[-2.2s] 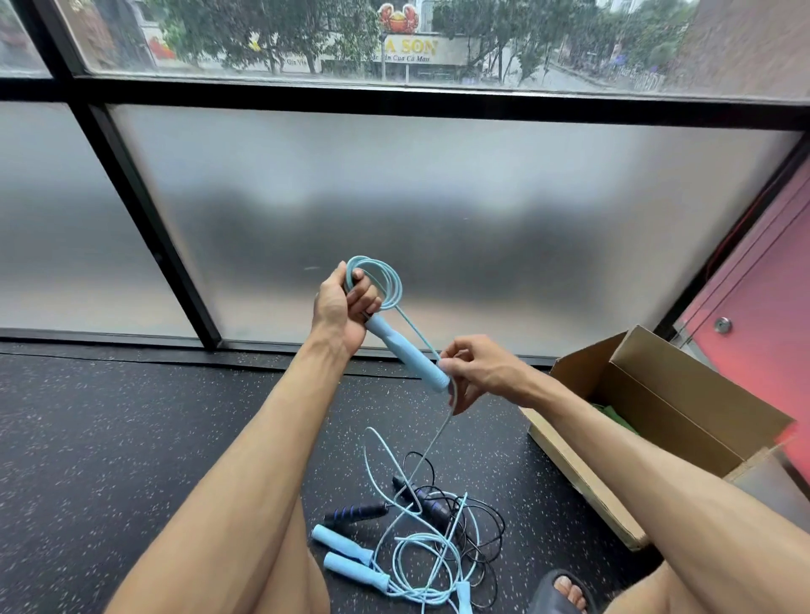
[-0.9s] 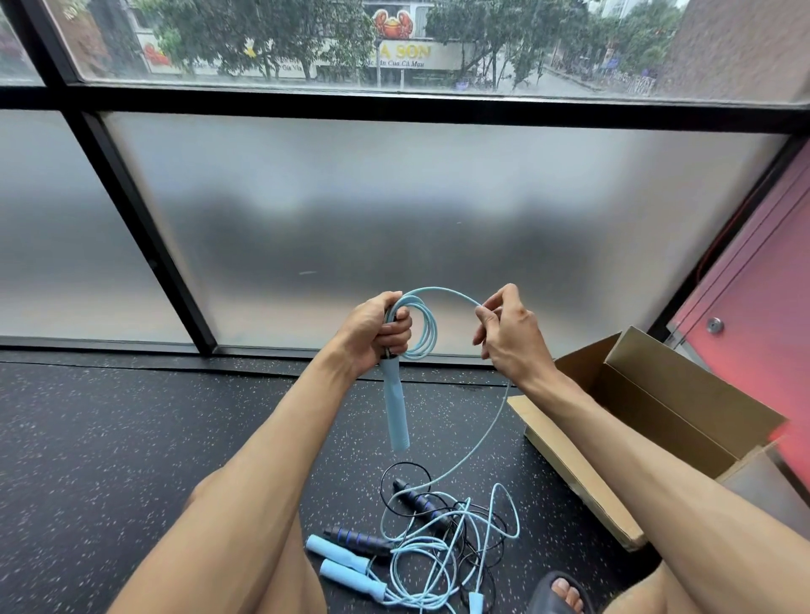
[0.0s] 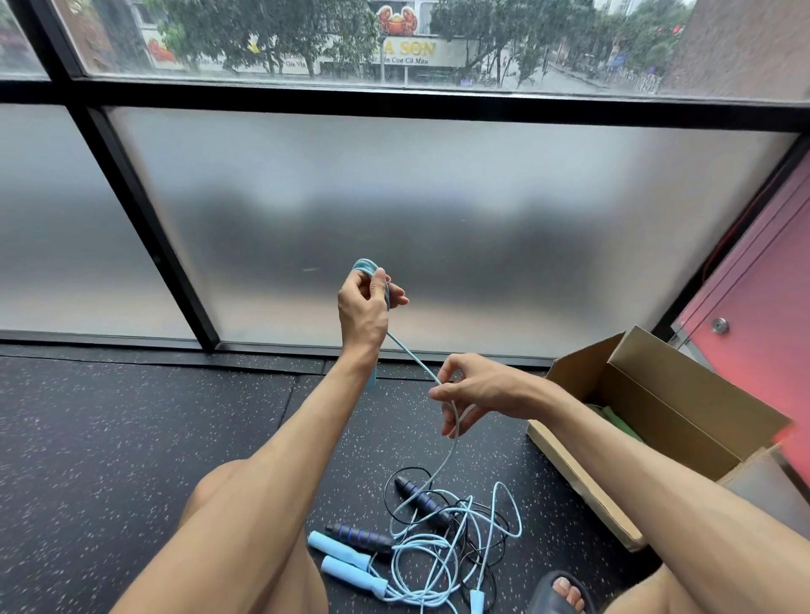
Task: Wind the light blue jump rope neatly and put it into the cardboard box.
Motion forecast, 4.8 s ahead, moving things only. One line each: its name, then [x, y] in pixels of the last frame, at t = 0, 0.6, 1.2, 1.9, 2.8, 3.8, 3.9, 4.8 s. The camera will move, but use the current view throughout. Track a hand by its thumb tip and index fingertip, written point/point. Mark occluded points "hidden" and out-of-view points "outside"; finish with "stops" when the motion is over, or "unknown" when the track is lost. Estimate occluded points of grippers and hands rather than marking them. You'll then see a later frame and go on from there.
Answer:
light blue jump rope: [376, 289] [417, 352] [431, 335] [393, 300] [353, 298] [437, 336] [434, 319] [402, 306]
left hand: [377, 272]/[386, 285] [429, 332]/[428, 357] [430, 291]/[426, 318] [365, 264]/[387, 278] [344, 261]/[362, 281] [433, 289]/[432, 322] [423, 281]/[429, 304] [383, 267]/[398, 278]
right hand: [435, 393]/[441, 390] [457, 323]/[455, 338] [450, 338]/[444, 363] [443, 332]/[451, 350] [430, 355]/[433, 371] [466, 305]/[469, 326] [460, 316]/[460, 335] [439, 347]/[448, 357]

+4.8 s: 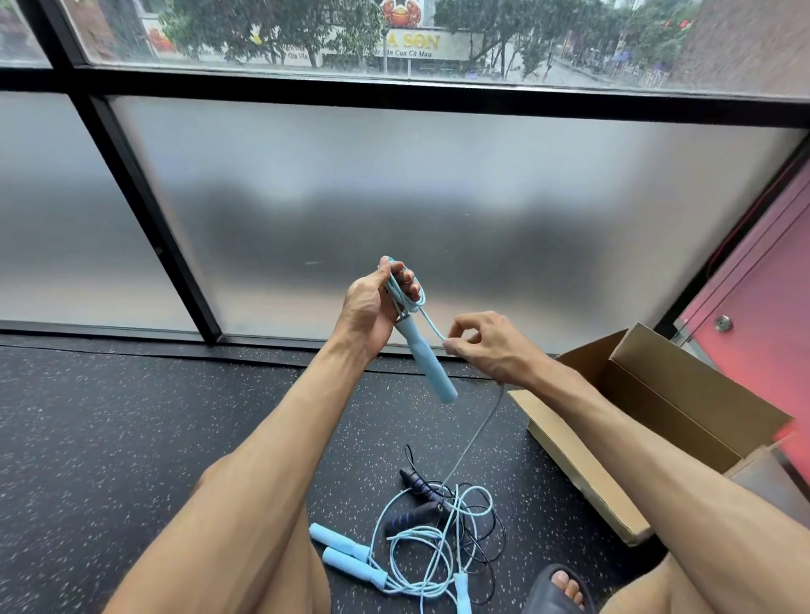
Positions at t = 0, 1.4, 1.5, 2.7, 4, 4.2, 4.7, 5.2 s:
light blue jump rope: [406, 299] [410, 326] [421, 334] [398, 311] [410, 319] [418, 311] [404, 290] [385, 279]
left hand: [388, 260]/[403, 270] [427, 307]/[427, 321] [437, 311]/[433, 329] [397, 266]/[373, 293] [406, 271]/[394, 303] [404, 258]/[393, 301] [382, 252]/[398, 263] [401, 270]/[400, 286]
right hand: [443, 340]/[452, 351] [462, 293]/[452, 316] [477, 287]/[467, 310] [487, 291]/[478, 301] [516, 295]/[513, 302] [504, 313]/[502, 323] [455, 360]/[459, 363] [437, 344]/[439, 358]

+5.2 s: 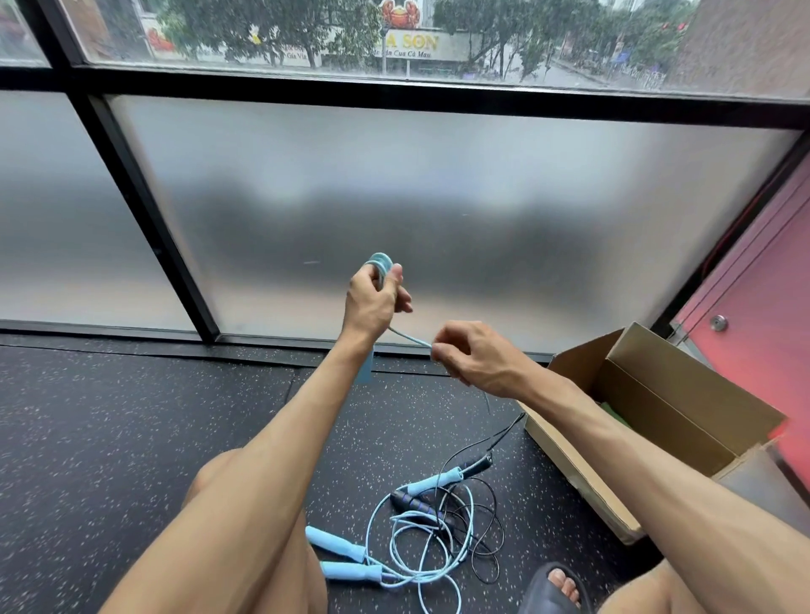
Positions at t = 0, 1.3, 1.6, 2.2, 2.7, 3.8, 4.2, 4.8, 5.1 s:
light blue jump rope: [382, 279] [415, 296] [397, 296] [411, 313] [434, 338] [427, 338] [435, 367] [545, 376] [616, 384]
left hand: [398, 270]/[398, 286] [392, 258]/[408, 273] [377, 255]/[394, 268] [421, 302]/[413, 324] [439, 288]/[421, 324] [440, 329]/[419, 355] [457, 323]/[441, 354] [558, 331]/[555, 360] [617, 354]/[616, 368]
right hand: [433, 342]/[435, 357] [450, 353]/[454, 359] [437, 364]/[445, 374] [448, 328]/[451, 345] [462, 316]/[472, 334] [445, 355]/[449, 363] [455, 335]/[457, 342] [561, 360]/[567, 370] [625, 373]/[633, 387]

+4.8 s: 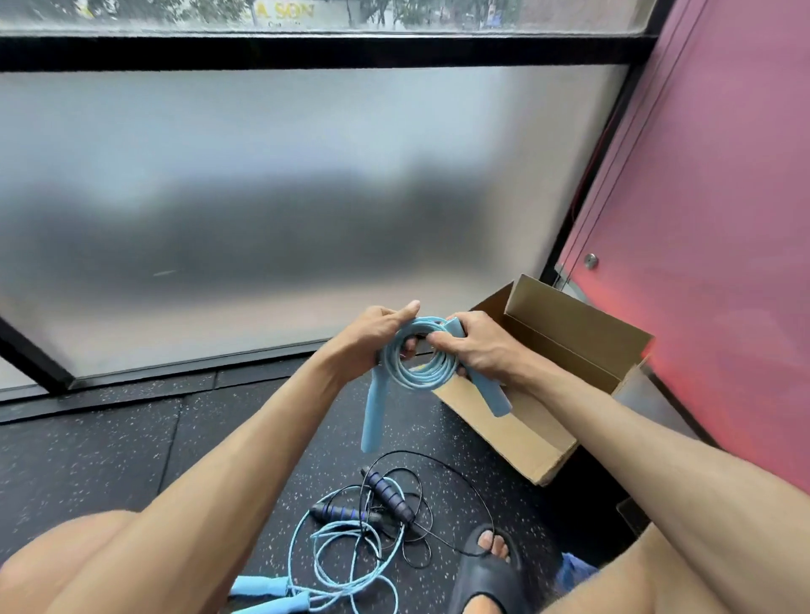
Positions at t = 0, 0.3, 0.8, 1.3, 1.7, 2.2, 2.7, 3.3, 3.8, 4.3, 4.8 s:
light blue jump rope: [421, 354] [500, 343] [543, 380] [562, 409] [558, 404] [549, 406] [544, 408] [533, 381] [518, 378] [522, 378] [527, 391]
left hand: [425, 304]/[429, 336] [497, 312]/[499, 326] [532, 368]/[533, 362] [547, 391]/[558, 389] [541, 390]/[557, 387] [533, 390]/[539, 392] [526, 392]/[531, 389] [540, 356]/[534, 384] [505, 371]/[512, 371] [508, 376]/[518, 369] [518, 382]/[522, 382]
right hand: [434, 334]/[442, 343] [507, 330]/[516, 342] [553, 383]/[552, 391] [570, 419]/[560, 429] [563, 406]/[553, 425] [550, 417]/[561, 427] [555, 416]/[566, 421] [543, 381]/[548, 369] [527, 376]/[542, 363] [550, 376]/[547, 409] [524, 370]/[534, 388]

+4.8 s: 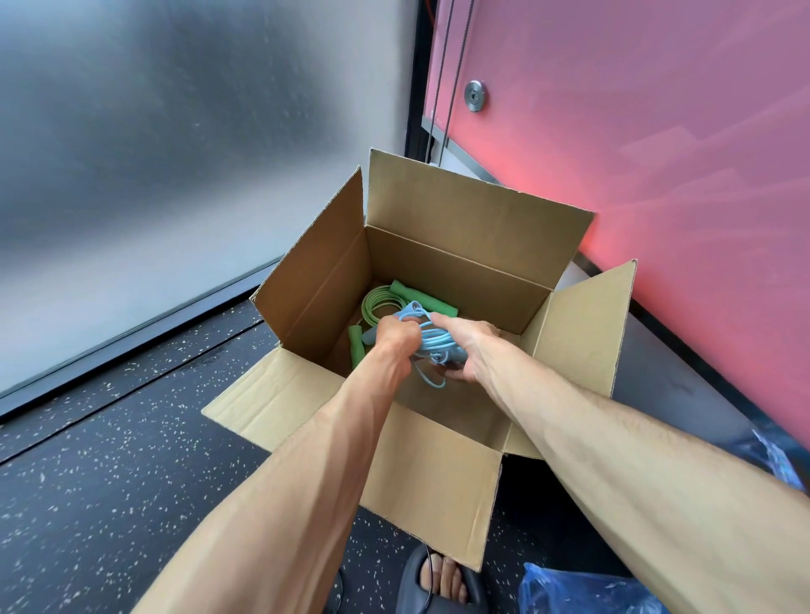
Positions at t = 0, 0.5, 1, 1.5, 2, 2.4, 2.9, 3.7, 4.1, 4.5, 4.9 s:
light blue jump rope: [430, 339] [434, 353] [445, 371] [463, 411] [465, 412] [465, 419] [462, 418] [465, 418] [464, 422] [459, 432] [461, 432]
left hand: [415, 329]/[420, 324] [413, 362]/[422, 340] [415, 364]/[420, 361] [431, 418]/[416, 414] [448, 404]/[425, 411] [429, 405]/[423, 402] [452, 413]/[437, 402] [451, 407]/[442, 402] [444, 402]/[441, 402] [439, 410]/[432, 398] [439, 421]/[433, 411]
right hand: [418, 315]/[438, 332] [430, 342]/[435, 350] [441, 354]/[465, 339] [453, 394]/[476, 367] [452, 412]/[484, 389] [476, 414]/[485, 393] [471, 409]/[484, 401] [459, 368]/[472, 360] [490, 364]/[495, 335] [461, 402]/[477, 411] [457, 403]/[474, 409]

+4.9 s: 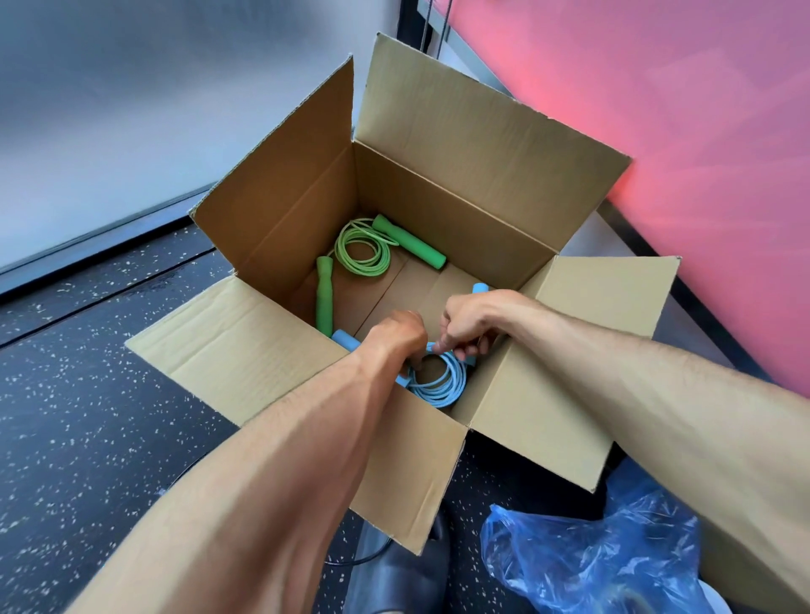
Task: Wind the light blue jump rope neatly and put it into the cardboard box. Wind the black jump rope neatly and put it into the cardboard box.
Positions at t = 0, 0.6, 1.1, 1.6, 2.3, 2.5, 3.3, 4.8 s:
light blue jump rope: [437, 376] [434, 371] [475, 315] [475, 315] [475, 315] hidden hidden hidden
black jump rope: [358, 558] [358, 558] [358, 558] [358, 558] outside outside hidden hidden
left hand: [414, 364]/[408, 353] [417, 355]/[400, 349] [180, 381]/[202, 374] outside [126, 609]/[133, 558] outside/[0, 599] unknown
right hand: [435, 346]/[452, 354] [453, 355]/[458, 363] [231, 378]/[242, 378] [222, 571]/[234, 542] [93, 607]/[157, 591] outside unknown

